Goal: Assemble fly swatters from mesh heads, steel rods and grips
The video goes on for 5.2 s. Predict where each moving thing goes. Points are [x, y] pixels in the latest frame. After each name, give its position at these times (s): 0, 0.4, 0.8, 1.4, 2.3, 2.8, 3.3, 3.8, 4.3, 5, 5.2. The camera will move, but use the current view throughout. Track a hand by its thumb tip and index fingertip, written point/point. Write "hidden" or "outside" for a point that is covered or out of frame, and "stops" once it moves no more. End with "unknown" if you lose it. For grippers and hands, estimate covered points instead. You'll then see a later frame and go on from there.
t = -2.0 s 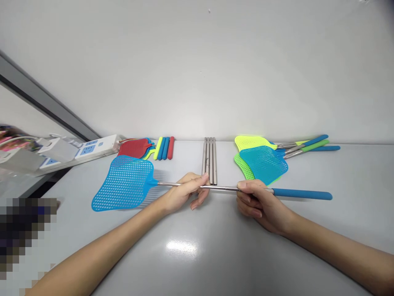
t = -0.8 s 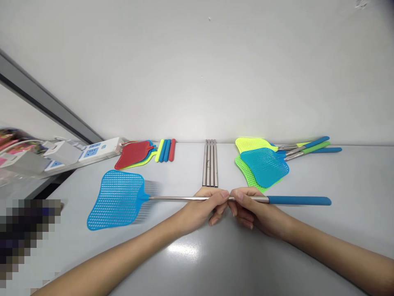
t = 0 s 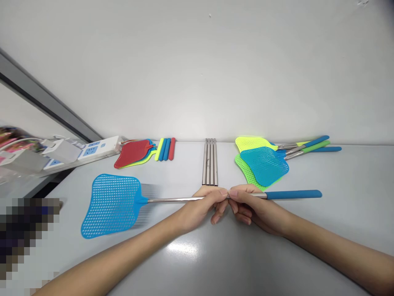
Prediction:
blue telescopic fly swatter: [202, 198] [204, 197] [203, 198] [205, 197] [211, 188] [212, 185] [208, 183] [206, 178] [215, 187] [211, 195] [213, 192]
left hand: [226, 190]/[226, 216] [229, 190]/[221, 213] [229, 190]/[222, 214] [226, 191]/[215, 208] [216, 182]/[200, 196] [212, 179]/[197, 192] [216, 178]/[207, 199] [221, 184]/[229, 201] [222, 205]/[239, 193] [224, 196]/[219, 199] [225, 194]/[217, 198]
right hand: [229, 191]/[238, 213] [229, 191]/[238, 212] [230, 191]/[239, 212] [231, 191]/[248, 208] [236, 185]/[253, 199] [238, 182]/[256, 196] [241, 180]/[254, 198] [242, 174]/[248, 194] [236, 179]/[243, 200] [231, 189]/[246, 209] [231, 185]/[243, 206]

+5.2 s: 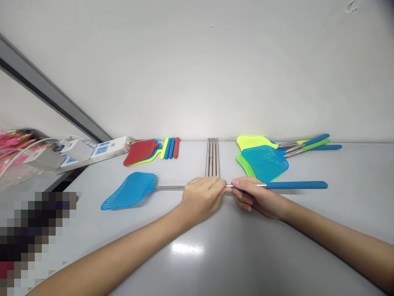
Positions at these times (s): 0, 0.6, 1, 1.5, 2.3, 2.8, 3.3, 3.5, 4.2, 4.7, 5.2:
blue telescopic fly swatter: [215, 187] [209, 184] [208, 183] [209, 186] [208, 194] [202, 199] [197, 200] [198, 200] [205, 202] [211, 206] [197, 225]
left hand: [226, 188]/[220, 192] [228, 184]/[221, 187] [234, 189]/[225, 188] [238, 195]/[226, 193] [233, 201]/[222, 200] [234, 212]/[217, 206] [221, 209]/[206, 205] [221, 208]/[206, 203] [218, 207]/[208, 205] [211, 208]/[200, 210] [235, 228]/[228, 234]
right hand: [232, 180]/[243, 199] [226, 197]/[229, 214] [241, 183]/[235, 182] [236, 200]/[248, 205] [235, 213]/[248, 218] [242, 218]/[255, 225] [241, 218]/[255, 225] [242, 216]/[257, 223] [242, 212]/[247, 227] [255, 219]/[257, 228] [247, 236]/[252, 242]

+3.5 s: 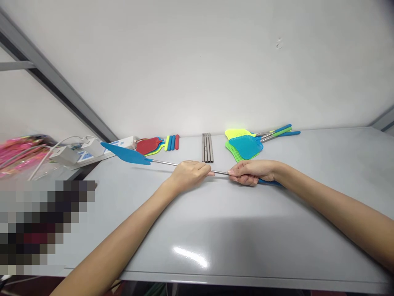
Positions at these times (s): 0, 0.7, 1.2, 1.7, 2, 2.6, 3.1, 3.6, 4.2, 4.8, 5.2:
blue telescopic fly swatter: [197, 169] [202, 172] [206, 175] [197, 187] [195, 191] [199, 181] [202, 177] [197, 171] [201, 170] [206, 175] [201, 171]
left hand: [214, 173]/[203, 175] [211, 174]/[204, 177] [206, 176]/[199, 181] [224, 186]/[220, 193] [226, 190]/[226, 197] [225, 184]/[215, 188] [218, 178]/[209, 184] [214, 174]/[205, 177] [210, 172]/[201, 174] stops
right hand: [228, 175]/[239, 180] [228, 175]/[233, 184] [238, 177]/[240, 186] [232, 186]/[237, 194] [229, 190]/[232, 199] [225, 183]/[223, 188] [234, 181]/[234, 187] [230, 176]/[230, 185] [233, 175]/[241, 183] [234, 180]/[237, 189] [230, 178]/[242, 184]

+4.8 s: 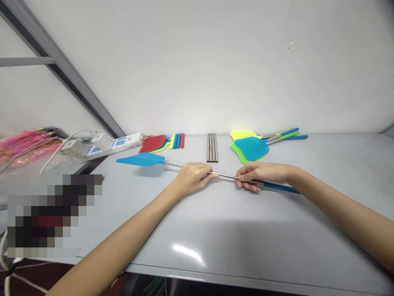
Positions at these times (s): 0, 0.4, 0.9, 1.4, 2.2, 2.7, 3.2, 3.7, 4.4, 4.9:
left hand: [217, 175]/[207, 177] [216, 172]/[207, 175] [216, 171]/[202, 174] [211, 171]/[197, 175] [205, 169]/[190, 174] [209, 171]/[195, 176] [211, 171]/[199, 177] [212, 172]/[203, 178] stops
right hand: [239, 181]/[242, 190] [235, 178]/[247, 184] [231, 175]/[243, 181] [234, 177]/[247, 181] [236, 176]/[248, 181] [238, 177]/[249, 182] [238, 178]/[249, 183] [237, 178]/[246, 186] [236, 176]/[242, 185] [236, 176]/[241, 184]

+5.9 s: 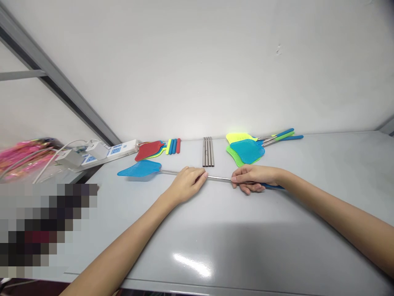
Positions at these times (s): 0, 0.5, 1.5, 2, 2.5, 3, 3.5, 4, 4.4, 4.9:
blue telescopic fly swatter: [203, 177] [204, 176] [197, 184] [197, 182] [193, 184] [192, 181] [191, 180] [186, 176] [181, 179] [175, 183]
left hand: [208, 174]/[203, 183] [208, 173]/[203, 183] [226, 190]/[222, 194] [225, 189]/[222, 192] [225, 188]/[217, 192] [221, 186]/[213, 190] [216, 184]/[208, 189] [207, 180]/[199, 185] [206, 182]/[197, 188] [217, 188]/[216, 188]
right hand: [232, 181]/[237, 188] [231, 180]/[236, 188] [224, 189]/[236, 196] [225, 187]/[236, 195] [224, 188]/[239, 192] [226, 184]/[242, 190] [228, 186]/[243, 190] [226, 184]/[240, 190] [229, 184]/[238, 193] [230, 190]/[228, 197]

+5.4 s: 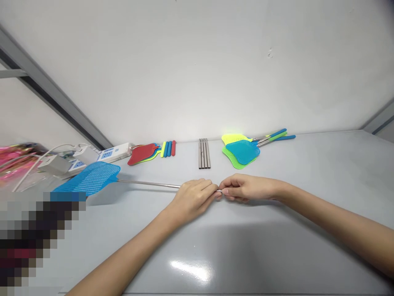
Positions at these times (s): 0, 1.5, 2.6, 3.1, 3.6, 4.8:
blue telescopic fly swatter: [169, 186] [168, 175] [175, 174] [168, 185] [169, 183] [170, 177]
left hand: [219, 194]/[212, 196] [203, 181]/[191, 184] [199, 179]/[188, 181] [219, 191]/[212, 192] [219, 190]/[210, 194] [201, 181]/[192, 185]
right hand: [222, 194]/[231, 201] [224, 186]/[237, 192] [229, 184]/[231, 194] [228, 193]/[229, 199] [222, 190]/[224, 200] [227, 187]/[241, 194]

